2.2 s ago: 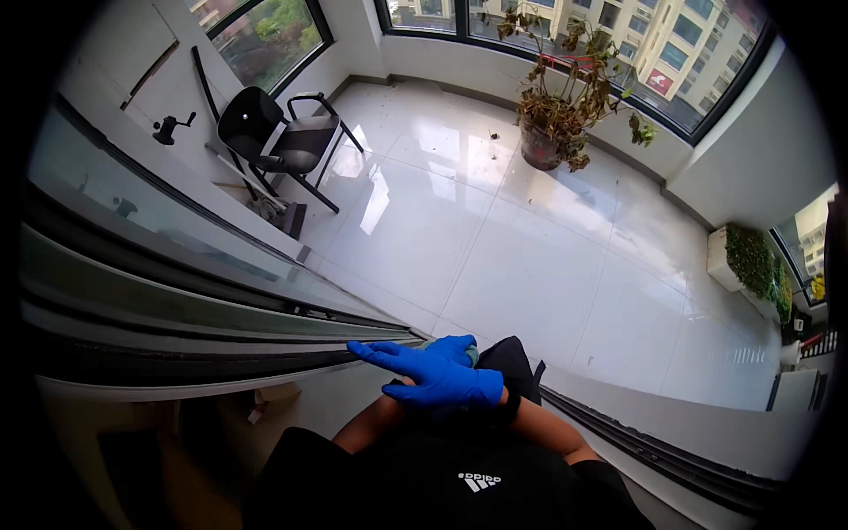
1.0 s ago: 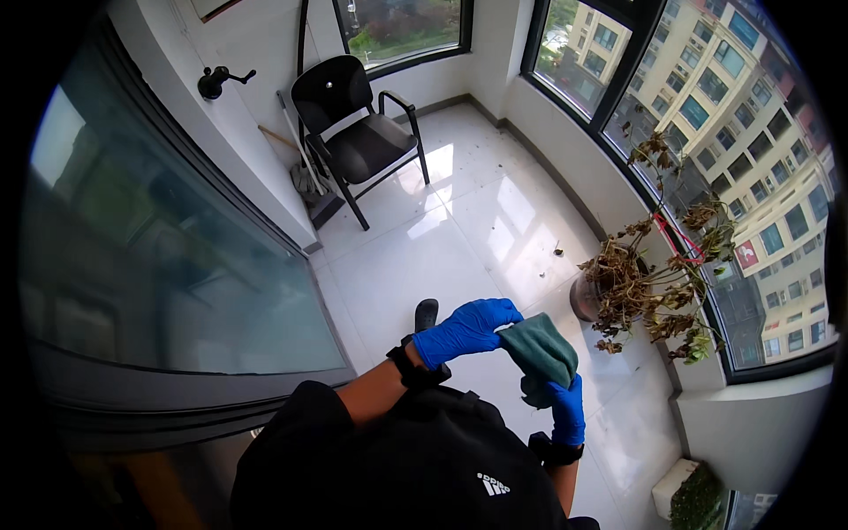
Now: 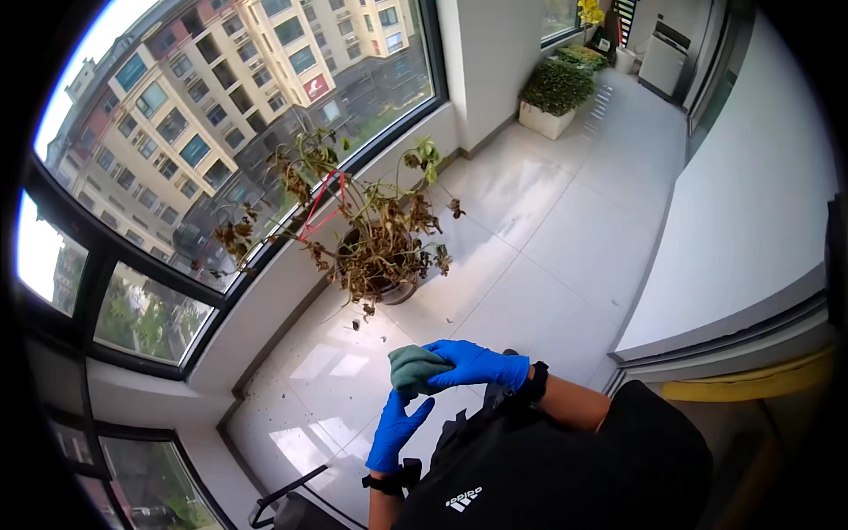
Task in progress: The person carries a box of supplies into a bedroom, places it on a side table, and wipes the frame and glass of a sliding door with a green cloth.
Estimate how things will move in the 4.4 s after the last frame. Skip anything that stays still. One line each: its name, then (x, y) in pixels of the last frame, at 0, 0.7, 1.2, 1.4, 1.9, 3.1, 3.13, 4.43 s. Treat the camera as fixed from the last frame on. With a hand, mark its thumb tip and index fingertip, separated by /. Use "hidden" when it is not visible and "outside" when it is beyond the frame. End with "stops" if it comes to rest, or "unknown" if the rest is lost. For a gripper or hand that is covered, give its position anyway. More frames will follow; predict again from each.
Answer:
green cloth: (415, 370) (573, 268) (602, 216) (611, 207) (609, 131) (648, 83) (647, 81) (692, 95)
left hand: (430, 403)/(408, 379) (572, 283)/(572, 252) (592, 222)/(597, 202) (602, 209)/(607, 190) (615, 136)/(611, 127) (648, 86)/(647, 82) (648, 85)/(646, 81) (689, 90)/(690, 94)
right hand: (432, 385)/(420, 360) (583, 276)/(572, 277) (611, 227)/(610, 231) (622, 217)/(621, 221) (615, 141)/(616, 141) (654, 84)/(653, 86) (654, 83)/(653, 85) (695, 98)/(696, 106)

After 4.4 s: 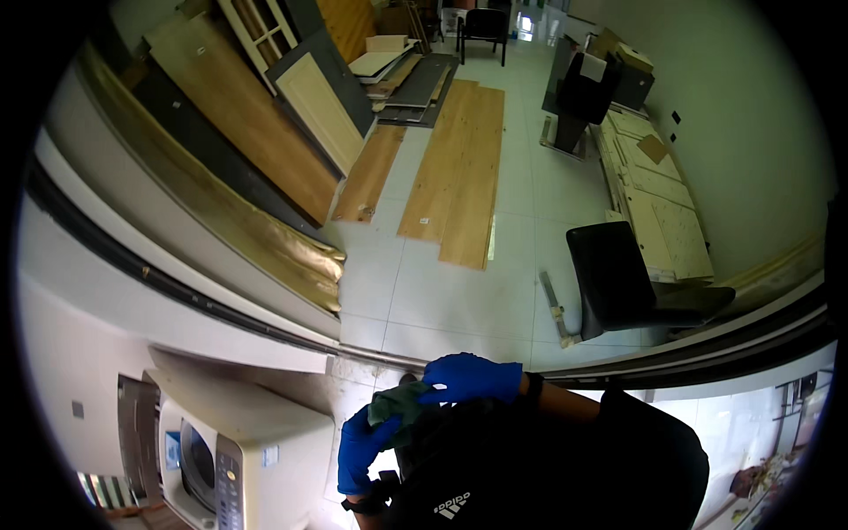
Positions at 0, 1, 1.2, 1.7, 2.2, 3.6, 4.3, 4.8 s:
green cloth: (399, 404) (470, 239) (483, 239) (518, 176) (524, 133) (525, 53) (550, 48) (574, 46)
black chair with armrests: (484, 29) (484, 29) (484, 29) (484, 29) (484, 29) (484, 29) (484, 29) (478, 58)
left hand: (399, 424)/(393, 408) (461, 237)/(461, 232) (476, 232)/(476, 231) (511, 165)/(510, 171) (521, 120)/(518, 129) (520, 50)/(520, 50) (522, 47)/(522, 45) (463, 88)/(461, 84)
right hand: (429, 403)/(436, 387) (494, 254)/(502, 263) (500, 251)/(510, 262) (531, 191)/(542, 200) (540, 143)/(546, 151) (532, 57)/(532, 62) (551, 44)/(549, 48) (573, 43)/(572, 45)

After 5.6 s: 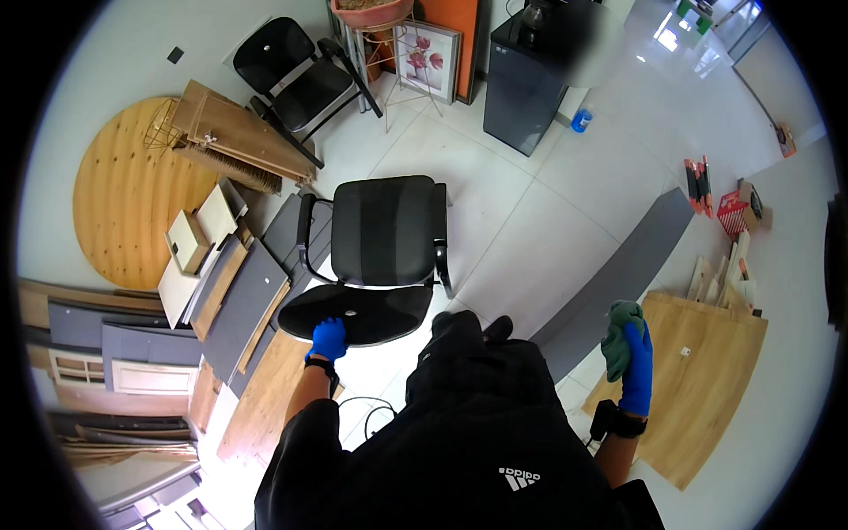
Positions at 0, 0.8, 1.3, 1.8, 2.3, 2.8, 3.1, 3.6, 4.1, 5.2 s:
green cloth: (619, 337) (607, 285) (616, 271) (653, 232) (676, 199) (703, 188) (707, 161) (679, 121) (705, 156) (672, 108)
black chair with armrests: (378, 252) (387, 272) (408, 249) (441, 240) (466, 246) (498, 247) (518, 242) (553, 237) (597, 211) (629, 202)
left hand: (343, 345)/(337, 327) (356, 392)/(361, 364) (363, 364)/(368, 340) (415, 329)/(400, 325) (451, 328)/(435, 330) (494, 332)/(478, 334) (522, 326)/(507, 329) (564, 321)/(549, 326) (612, 282)/(600, 295) (647, 239)/(632, 246)
right hand: (629, 328)/(624, 314) (612, 271)/(605, 258) (623, 259)/(615, 249) (661, 221)/(655, 214) (681, 188)/(673, 184) (706, 176)/(697, 175) (709, 147)/(701, 146) (679, 112)/(670, 112) (699, 146)/(699, 149) (667, 104)/(662, 106)

